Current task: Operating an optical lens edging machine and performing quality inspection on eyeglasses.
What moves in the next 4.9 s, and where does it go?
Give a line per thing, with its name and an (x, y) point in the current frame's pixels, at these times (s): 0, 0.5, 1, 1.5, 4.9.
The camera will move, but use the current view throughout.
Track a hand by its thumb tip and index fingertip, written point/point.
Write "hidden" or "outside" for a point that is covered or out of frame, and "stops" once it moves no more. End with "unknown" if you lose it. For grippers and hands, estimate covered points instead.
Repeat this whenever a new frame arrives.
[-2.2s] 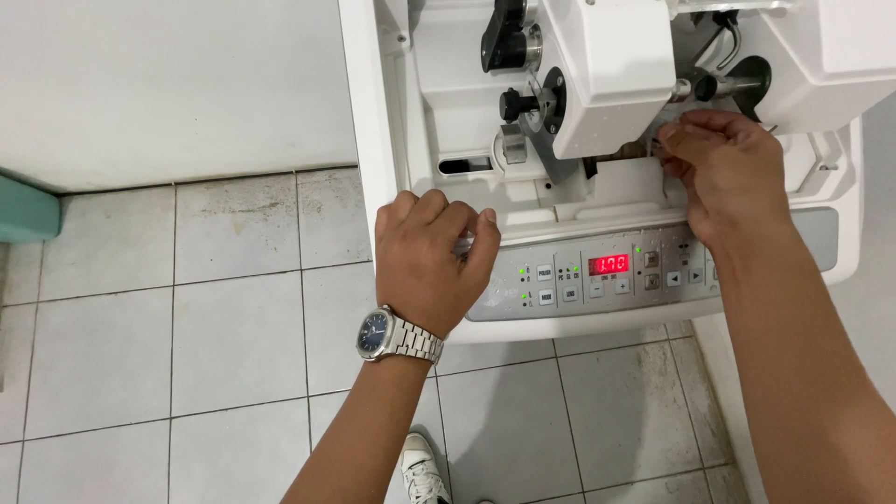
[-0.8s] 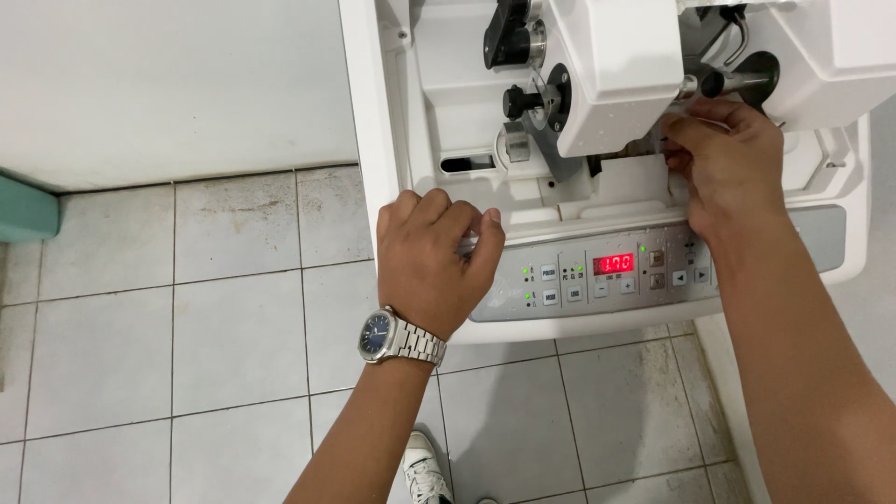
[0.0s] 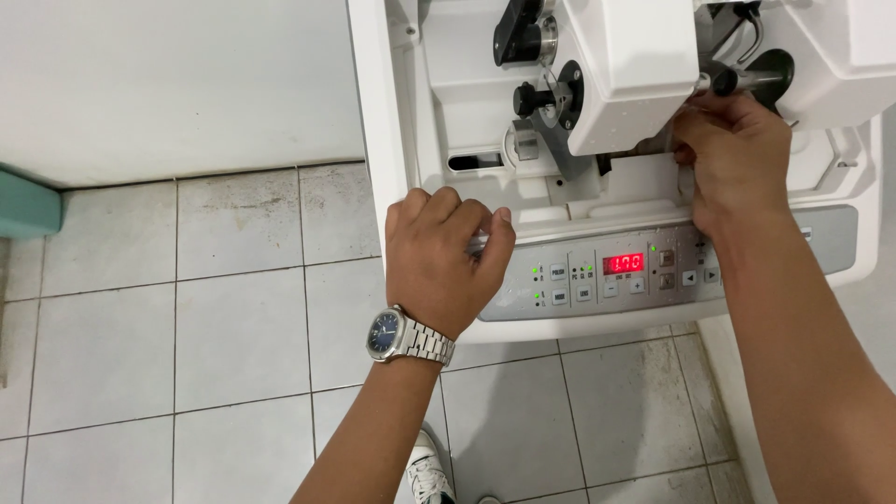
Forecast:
clear eyeglass lens: (680, 129) (677, 131) (677, 138) (837, 99) outside
left hand: (501, 212)/(485, 243) (500, 211)/(481, 246) (502, 212)/(487, 241) (611, 290)/(630, 261) outside
right hand: (672, 120)/(688, 105) (674, 115)/(684, 103) (675, 122)/(681, 104) (837, 103)/(819, 87) outside

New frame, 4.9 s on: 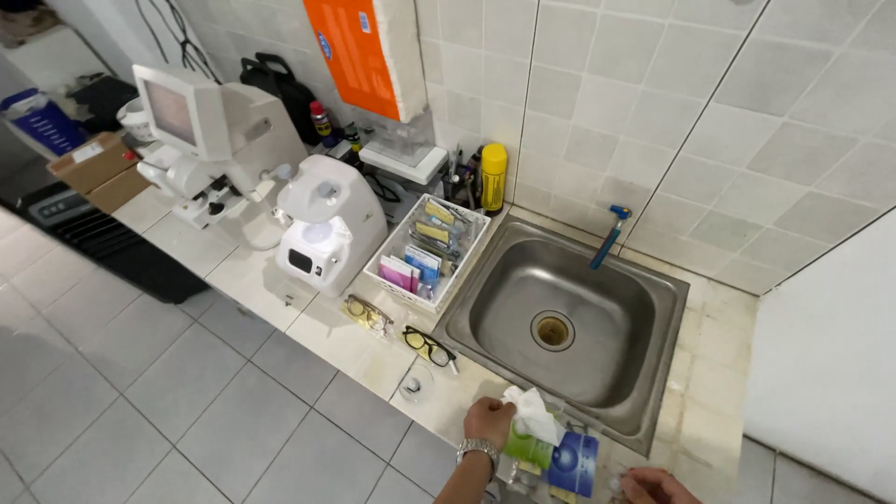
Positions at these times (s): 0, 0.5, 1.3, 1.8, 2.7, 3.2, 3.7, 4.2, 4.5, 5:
clear eyeglass lens: (620, 486) (544, 452) (392, 385) (345, 379) (322, 370) (389, 383) (417, 396) (436, 389) (425, 390) (383, 347)
white tissue: (532, 413) (457, 372) (345, 401) (264, 377) (311, 383) (375, 418) (499, 411) (489, 406) stops
left hand: (509, 409)/(505, 415) (455, 377)/(466, 369) (344, 380)/(350, 367) (307, 382)/(311, 365) (309, 386)/(318, 366) (360, 388)/(364, 380) (416, 404)/(416, 401) (434, 391)/(433, 386) (364, 326)/(374, 305) (346, 319)/(345, 318)
right hand: (620, 475)/(623, 475) (486, 392)/(485, 386) (424, 402)/(434, 398) (385, 400)/(397, 384) (341, 394)/(348, 371) (403, 415)/(416, 404) (499, 429)/(501, 415) (441, 397)/(445, 394) (434, 390)/(436, 390) (388, 355)/(390, 352)

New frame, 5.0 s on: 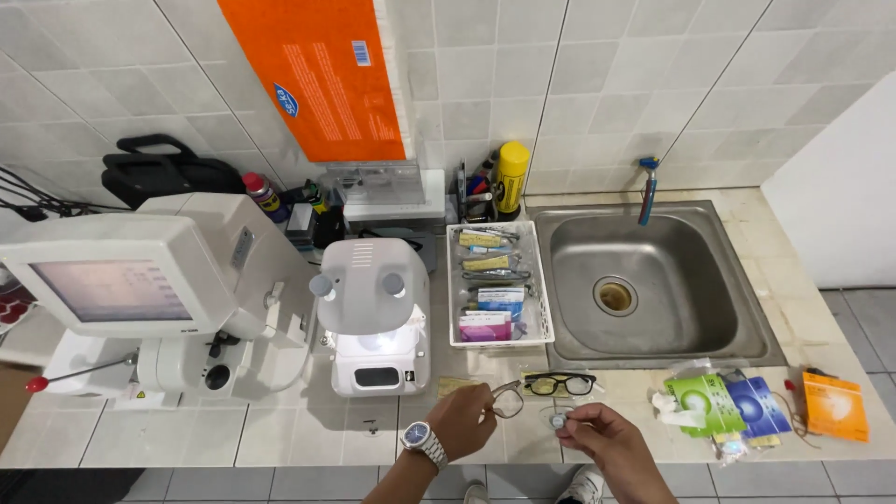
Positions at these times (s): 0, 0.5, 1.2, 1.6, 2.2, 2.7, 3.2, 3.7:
clear eyeglass lens: (559, 419) (539, 427) (549, 442) (547, 442) (543, 437) stops
translucent brown eyeglass frame: (497, 402) (521, 429) (531, 449) (531, 449) (529, 441) stops
left hand: (490, 411)/(486, 411) (511, 447)/(516, 432) (534, 454)/(531, 451) (530, 457)/(533, 453) (520, 446)/(526, 448) (522, 447)/(524, 451) (522, 456)/(519, 457) (522, 462)/(520, 459)
right hand: (572, 424)/(570, 419) (552, 431)/(555, 415) (556, 429)/(559, 426) (558, 430)/(561, 424) (565, 443)/(553, 423) (565, 441)/(559, 434) (559, 430)/(550, 432) (536, 466)/(552, 427)

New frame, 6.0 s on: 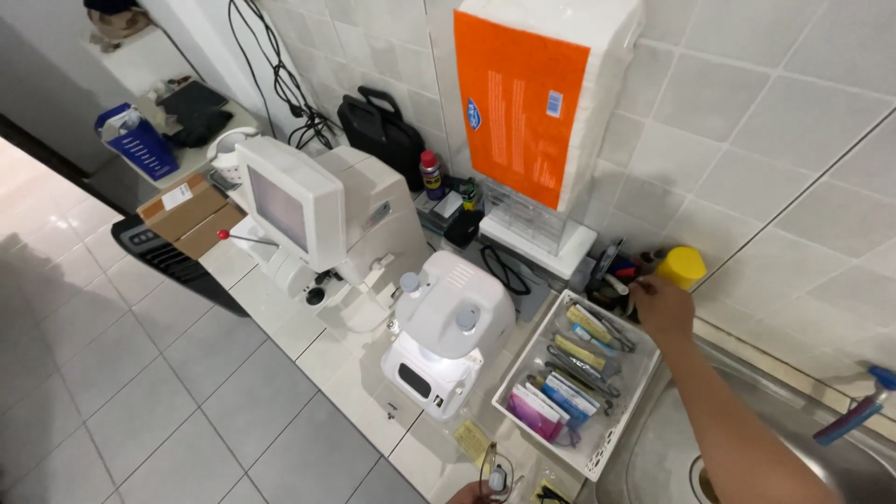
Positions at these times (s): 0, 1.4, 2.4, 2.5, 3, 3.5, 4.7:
clear eyeglass lens: (497, 477) outside outside outside outside stops
translucent brown eyeglass frame: (494, 480) outside outside outside (383, 484) (387, 482) outside
metal pliers: (619, 286) hidden outside outside outside outside outside
left hand: (506, 486)/(514, 477) outside outside/(341, 496) outside/(320, 485) outside/(319, 461) (325, 502)/(319, 462) outside

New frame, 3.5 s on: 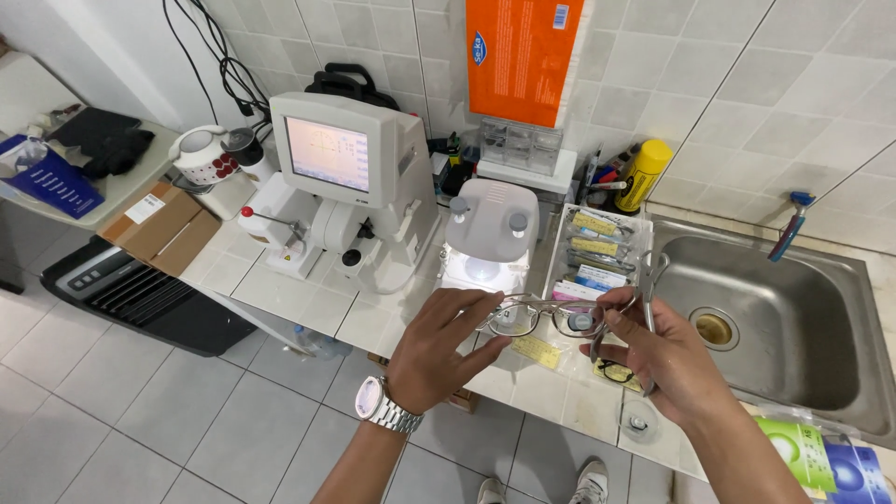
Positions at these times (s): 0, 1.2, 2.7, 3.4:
clear eyeglass lens: (577, 321) (553, 352) (555, 346) (547, 361)
translucent brown eyeglass frame: (545, 314) (544, 376) (549, 376) (541, 388)
metal pliers: (648, 304) (594, 366) (588, 361) (639, 333)
left hand: (507, 337)/(500, 298) (545, 370)/(557, 374) (554, 360)/(564, 355) (547, 371)/(559, 359)
right hand: (612, 314)/(604, 306) (600, 386)/(589, 340) (622, 374)/(608, 363) (628, 347)/(624, 346)

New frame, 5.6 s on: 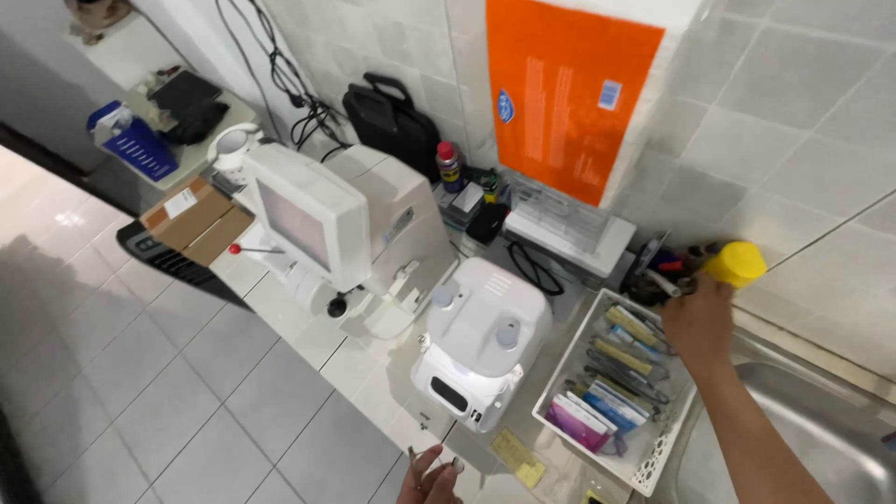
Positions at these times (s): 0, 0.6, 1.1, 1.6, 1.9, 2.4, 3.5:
clear eyeglass lens: hidden (443, 434) (389, 414) hidden hidden hidden hidden
translucent brown eyeglass frame: (431, 469) (432, 445) (375, 423) (386, 400) (395, 361) (398, 359) (394, 354)
left hand: (449, 467)/(442, 452) (440, 439)/(442, 423) (388, 418)/(391, 406) (392, 389)/(396, 383) (396, 359)/(404, 354) (402, 358)/(410, 351) (407, 354)/(415, 348)
right hand: (677, 301)/(690, 281) (455, 443)/(454, 447) (387, 418)/(385, 421) (409, 399)/(409, 404) (422, 371)/(425, 374) (419, 361)/(419, 361) (410, 338)/(413, 368)

